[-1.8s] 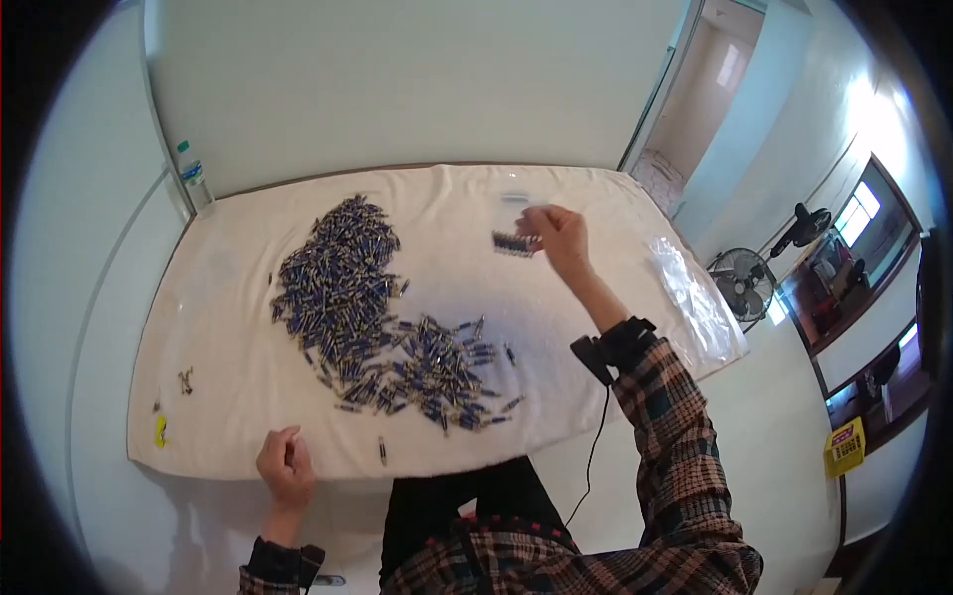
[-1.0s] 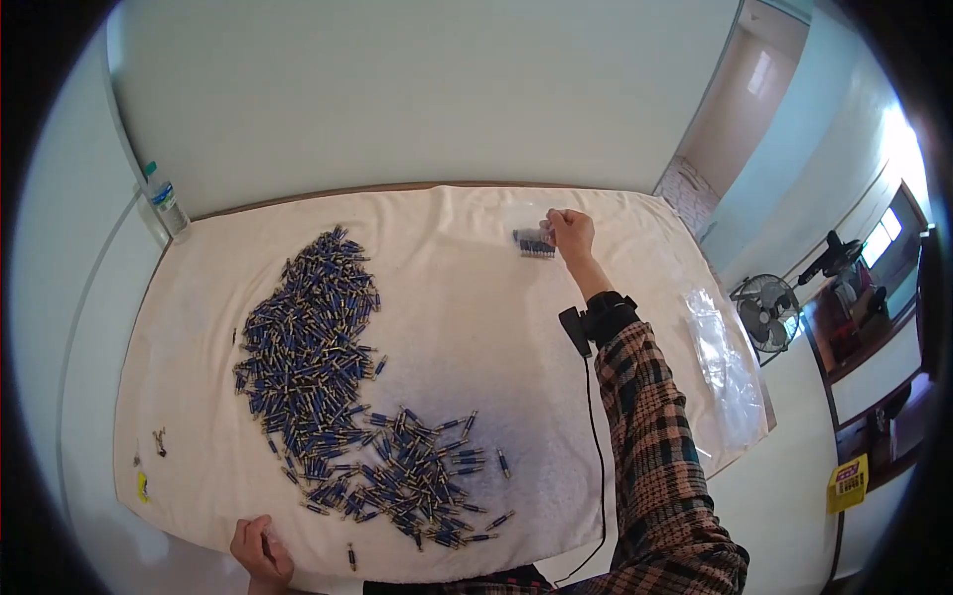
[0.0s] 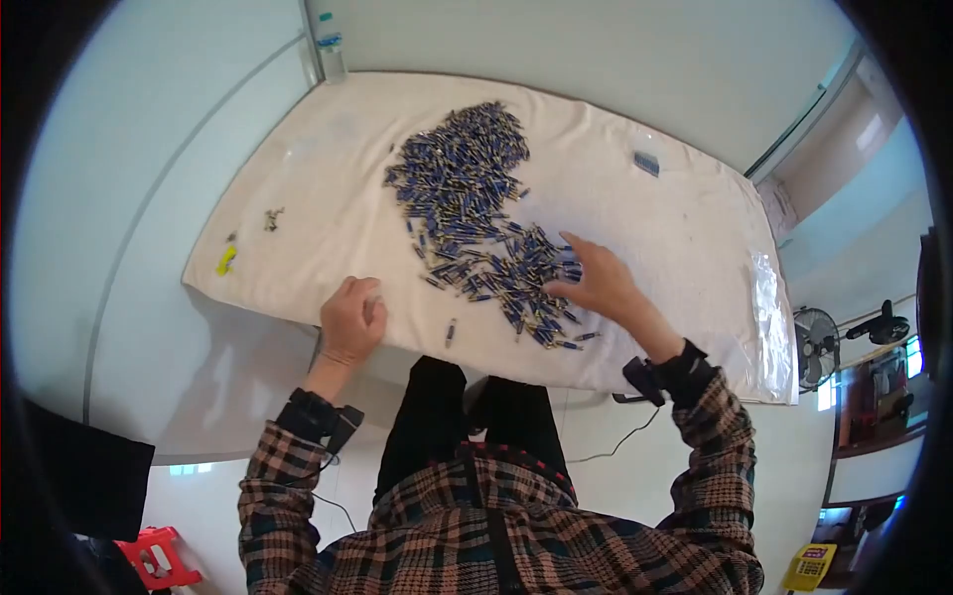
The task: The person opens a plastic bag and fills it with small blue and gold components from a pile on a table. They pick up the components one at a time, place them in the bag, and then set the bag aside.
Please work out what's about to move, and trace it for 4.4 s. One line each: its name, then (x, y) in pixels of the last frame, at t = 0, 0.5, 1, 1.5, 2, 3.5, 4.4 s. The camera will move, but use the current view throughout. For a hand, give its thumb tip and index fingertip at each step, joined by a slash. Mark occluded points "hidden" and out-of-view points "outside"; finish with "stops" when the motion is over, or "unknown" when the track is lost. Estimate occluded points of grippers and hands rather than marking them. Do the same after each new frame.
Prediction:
small clear plastic zip bag: hidden hidden hidden hidden (727, 332) (550, 336) (548, 323)
left hand: (370, 299)/(373, 280) (376, 299)/(376, 286) (373, 297)/(377, 284) (373, 298)/(375, 287) (381, 288)/(384, 280) (519, 325)/(510, 336) (544, 339)/(544, 311)
right hand: (552, 279)/(563, 239) (457, 333)/(446, 320) (523, 291)/(518, 271) (725, 294)/(732, 283) (730, 346)/(729, 348) (563, 357)/(571, 352) (557, 338)/(549, 341)

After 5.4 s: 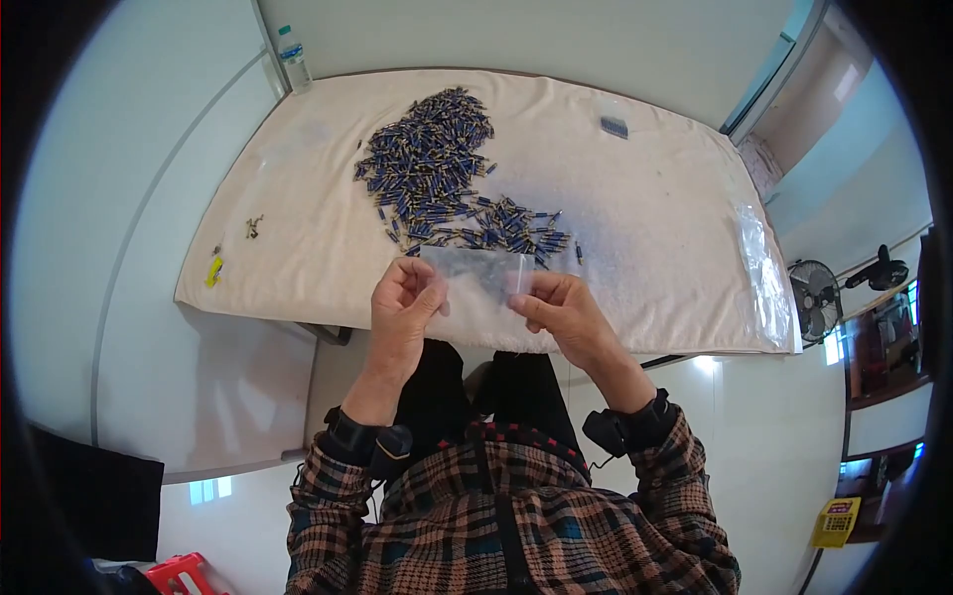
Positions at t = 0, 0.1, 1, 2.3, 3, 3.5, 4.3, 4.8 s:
small clear plastic zip bag: (476, 280) (476, 283) (448, 299) (457, 301) (418, 307) (364, 270) (388, 270) (369, 272)
left hand: (445, 285)/(432, 277) (440, 286)/(428, 276) (443, 306)/(425, 281) (455, 335)/(456, 330) (415, 343)/(417, 342) (347, 264)/(347, 258) (371, 273)/(371, 262) (353, 263)/(352, 253)
right hand: (516, 290)/(509, 294) (509, 303)/(505, 312) (451, 326)/(493, 336) (451, 297)/(469, 294) (422, 308)/(434, 295) (409, 323)/(414, 309) (387, 279)/(400, 260) (382, 274)/(384, 274)

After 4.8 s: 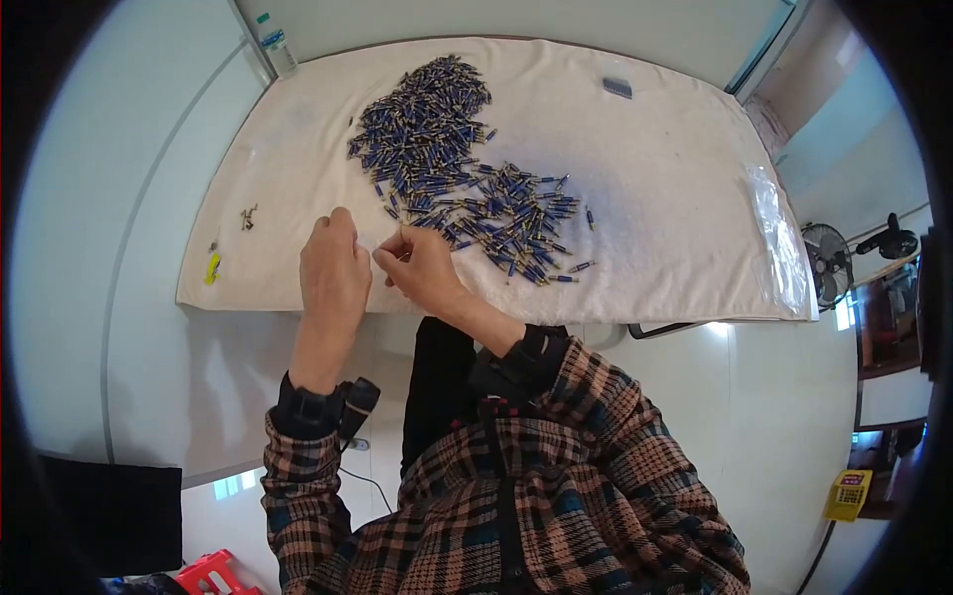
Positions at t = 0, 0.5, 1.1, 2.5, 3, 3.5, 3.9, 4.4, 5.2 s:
small clear plastic zip bag: (368, 253) (360, 244) (351, 234) stops
small bunch of blue and gold components: hidden hidden hidden (498, 215) (489, 217) (479, 208) (477, 210) (486, 222) (480, 227)
left hand: (349, 246)/(347, 235) (395, 222)/(382, 213) (473, 224)/(481, 207) (491, 211)/(498, 222) (487, 216)/(491, 228) (477, 211)/(486, 216) (477, 215)/(484, 217) (485, 227)/(493, 241) (486, 248)/(488, 269)
right hand: (382, 254)/(383, 254) (524, 208)/(516, 175) (538, 233)/(522, 216) (513, 216)/(502, 216) (516, 216)/(514, 207) (512, 212)/(508, 203) (504, 231)/(504, 223) (499, 229)/(497, 218) (492, 235)/(484, 220)

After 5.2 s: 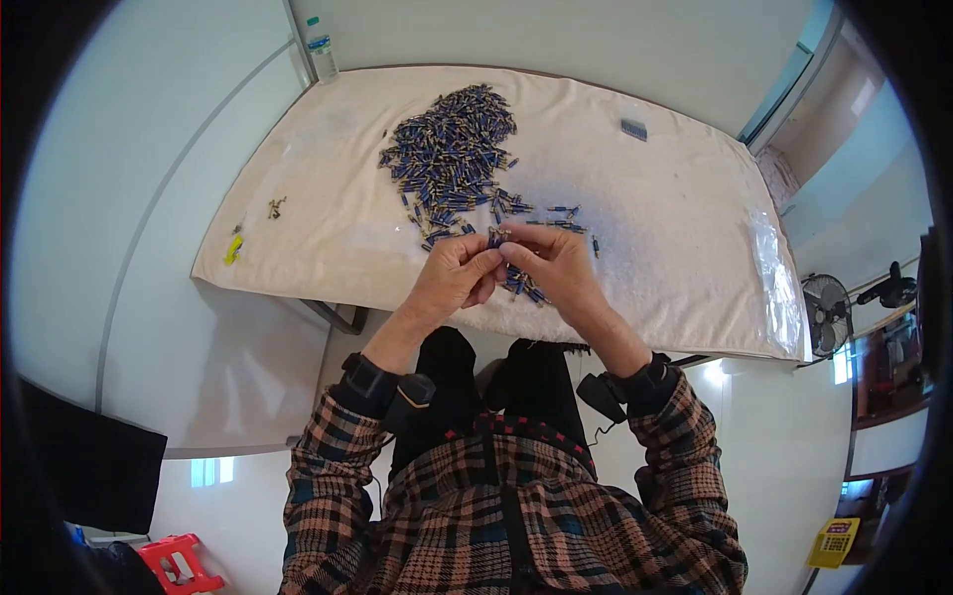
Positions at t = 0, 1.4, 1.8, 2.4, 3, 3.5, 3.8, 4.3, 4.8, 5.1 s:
small clear plastic zip bag: (375, 235) (375, 235) (375, 235) (383, 243) (390, 250) (407, 257) (412, 261) (410, 262) (409, 264) (387, 273)
small bunch of blue and gold components: (497, 238) (447, 303) (441, 293) (459, 318) (417, 257) (410, 265) (414, 269) (416, 271) (404, 268) (396, 266)
left hand: (502, 256)/(500, 277) (437, 298)/(441, 301) (428, 292)/(431, 292) (416, 233)/(406, 212) (379, 238)/(371, 240) (401, 259)/(396, 264) (405, 266)/(401, 268) (410, 268)/(403, 269) (407, 274)/(402, 272) (366, 276)/(365, 260)
right hand: (508, 246)/(501, 233) (450, 308)/(452, 305) (455, 286)/(448, 283) (468, 314)/(468, 313) (426, 252)/(424, 251) (417, 267)/(420, 260) (418, 271)/(421, 262) (425, 276)/(424, 267) (419, 267)/(428, 258) (417, 268)/(425, 252)

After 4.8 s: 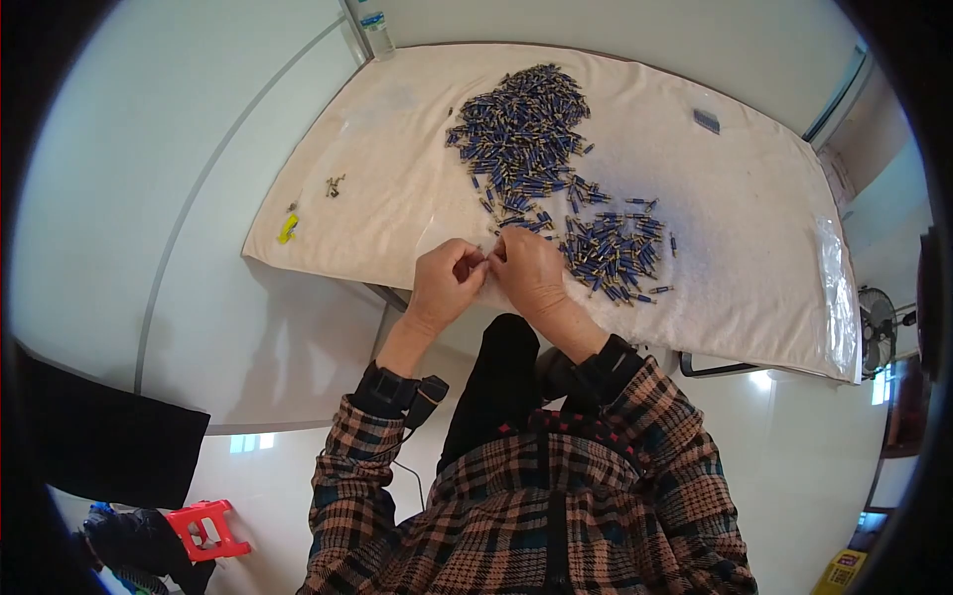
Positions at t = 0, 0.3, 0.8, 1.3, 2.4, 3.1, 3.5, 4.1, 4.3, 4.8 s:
small clear plastic zip bag: (482, 253) (457, 261) (457, 262) (450, 267) (460, 259) (472, 256) stops
left hand: (480, 263)/(475, 261) (434, 263)/(435, 246) (433, 264)/(437, 251) (437, 272)/(437, 262) (452, 282)/(450, 280) (460, 281)/(465, 237) (460, 289)/(458, 236) (465, 312)/(459, 274) (519, 316)/(529, 293) (639, 256)/(639, 246)
right hand: (491, 255)/(501, 246) (490, 256)/(499, 240) (490, 261)/(476, 234) (481, 259)/(466, 243) (479, 252)/(477, 241) (483, 250)/(480, 238) (579, 245)/(571, 219) (637, 272)/(631, 250) (643, 259)/(643, 245) (651, 249)/(644, 240)

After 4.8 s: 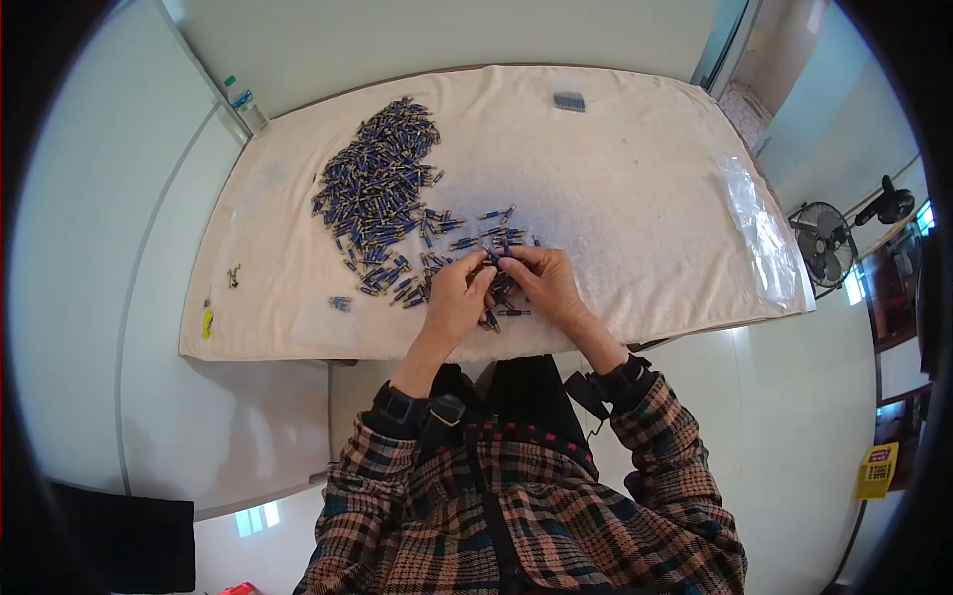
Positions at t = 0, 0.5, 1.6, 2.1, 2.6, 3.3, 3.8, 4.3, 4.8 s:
small bunch of blue and gold components: (493, 259) (482, 260) (461, 270) (475, 271) (478, 274) (496, 276) (497, 272) (487, 276) (485, 281)
left hand: (491, 274)/(492, 262) (480, 262)/(479, 260) (459, 269)/(459, 271) (469, 269)/(471, 274) (470, 274)/(465, 277) (493, 277)/(488, 276) (481, 264)/(478, 264) (485, 285)/(484, 291) (487, 295)/(491, 304)
right hand: (501, 263)/(494, 255) (501, 263)/(496, 256) (502, 263)/(502, 248) (493, 279)/(492, 269) (492, 289)/(485, 263) (490, 285)/(488, 272) stops

